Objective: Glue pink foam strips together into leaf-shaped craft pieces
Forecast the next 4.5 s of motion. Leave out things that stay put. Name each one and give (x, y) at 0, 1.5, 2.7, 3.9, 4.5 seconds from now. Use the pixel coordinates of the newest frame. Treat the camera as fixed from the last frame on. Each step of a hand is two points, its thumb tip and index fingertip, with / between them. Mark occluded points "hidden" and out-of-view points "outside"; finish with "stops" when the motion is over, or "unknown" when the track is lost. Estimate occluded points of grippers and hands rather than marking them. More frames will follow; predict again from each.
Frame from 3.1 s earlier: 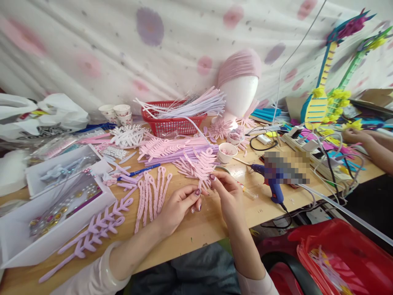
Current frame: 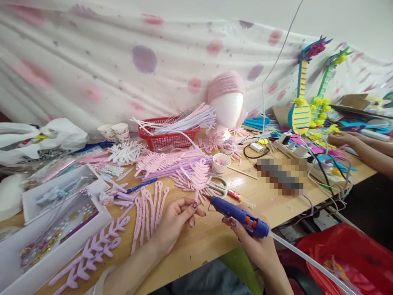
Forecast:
pink fuzzy leaf-shaped craft piece: (199, 176) (201, 177) (186, 173) (188, 175) (185, 172)
blue hot glue gun: (241, 218) (232, 217) (261, 184) stops
left hand: (199, 203)/(198, 206) (199, 203)/(198, 208) (195, 198)/(193, 204) (195, 197)/(194, 204) (192, 195)/(192, 200)
right hand: (228, 218)/(229, 221) (220, 218)/(229, 226) (263, 208)/(271, 218) (223, 159)/(222, 160) (224, 160)/(221, 165)

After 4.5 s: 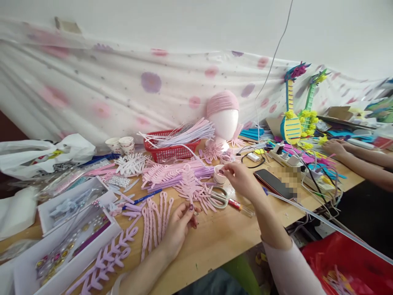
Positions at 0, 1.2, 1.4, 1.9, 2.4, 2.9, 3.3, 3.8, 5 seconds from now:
pink fuzzy leaf-shaped craft piece: (189, 184) (201, 190) (200, 190) (201, 190) (202, 190) (199, 188) (197, 188) stops
short pink fuzzy strip: (219, 170) (208, 217) (207, 215) (206, 217) (205, 216) (205, 215) (206, 214) (208, 213) (208, 221)
left hand: (197, 206)/(196, 209) (203, 218)/(202, 219) (202, 217)/(202, 218) (203, 217)/(203, 219) (205, 217)/(204, 219) (204, 216)/(203, 217) (202, 216)/(200, 216) (201, 214)/(200, 215) (203, 217)/(204, 215)
right hand: (224, 172)/(221, 176) (218, 217)/(215, 221) (213, 222)/(211, 208) (212, 217)/(205, 214) (214, 219)/(207, 216) (213, 218)/(207, 216) (216, 217)/(210, 217) (219, 219)/(214, 220) (213, 221)/(216, 228)

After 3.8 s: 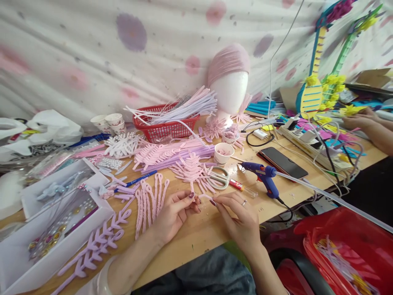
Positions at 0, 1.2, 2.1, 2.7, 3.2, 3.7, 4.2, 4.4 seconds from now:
pink fuzzy leaf-shaped craft piece: (192, 169) (192, 170) (197, 173) (202, 173) stops
short pink fuzzy strip: (205, 197) (205, 205) (205, 190) stops
left hand: (198, 198)/(196, 199) (199, 201)/(201, 199) (201, 201)/(200, 204) (201, 200)/(204, 200) stops
right hand: (218, 203)/(212, 204) (212, 206)/(215, 211) (209, 187)/(209, 191) (208, 186)/(207, 191) (210, 186)/(209, 191) (211, 185)/(208, 187) (210, 186)/(207, 190) (210, 186)/(207, 191)

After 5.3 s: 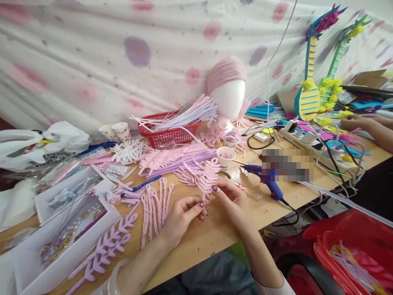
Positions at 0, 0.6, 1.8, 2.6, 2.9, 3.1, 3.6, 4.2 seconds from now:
right hand: (214, 188)/(212, 188) (215, 186)/(212, 189) (244, 180)/(228, 169) (241, 186)/(222, 177) (245, 188)/(225, 180) (246, 189)/(225, 182) (243, 191)/(221, 188) (227, 191)/(218, 192)

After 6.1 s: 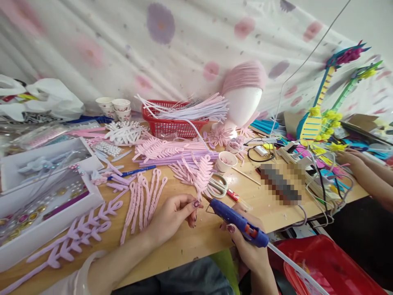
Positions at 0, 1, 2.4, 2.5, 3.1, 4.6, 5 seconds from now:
blue hot glue gun: (239, 223) (238, 224) (260, 187) stops
left hand: (202, 199)/(202, 210) (203, 203)/(202, 211) (197, 196)/(195, 205) (196, 198)/(194, 205) (197, 200)/(194, 205) (196, 202)/(194, 199) (195, 202)/(193, 201)
right hand: (224, 221)/(228, 234) (222, 223)/(228, 236) (259, 210)/(265, 226) (245, 175)/(240, 178) (224, 159)/(226, 158) (206, 205)/(199, 199) (208, 204)/(201, 202)

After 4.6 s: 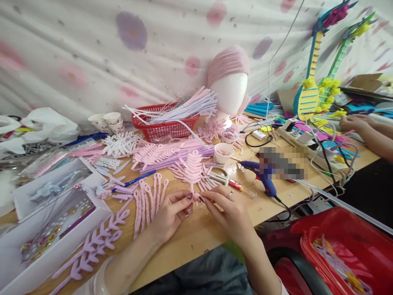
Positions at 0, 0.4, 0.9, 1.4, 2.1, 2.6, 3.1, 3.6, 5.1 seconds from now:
right hand: (206, 199)/(198, 196) (208, 198)/(202, 197) (205, 200)/(200, 199) (208, 200)/(203, 198) (211, 200)/(206, 199) (215, 202)/(211, 202) (210, 201)/(213, 209) (206, 203)/(206, 202) (210, 201)/(204, 202)

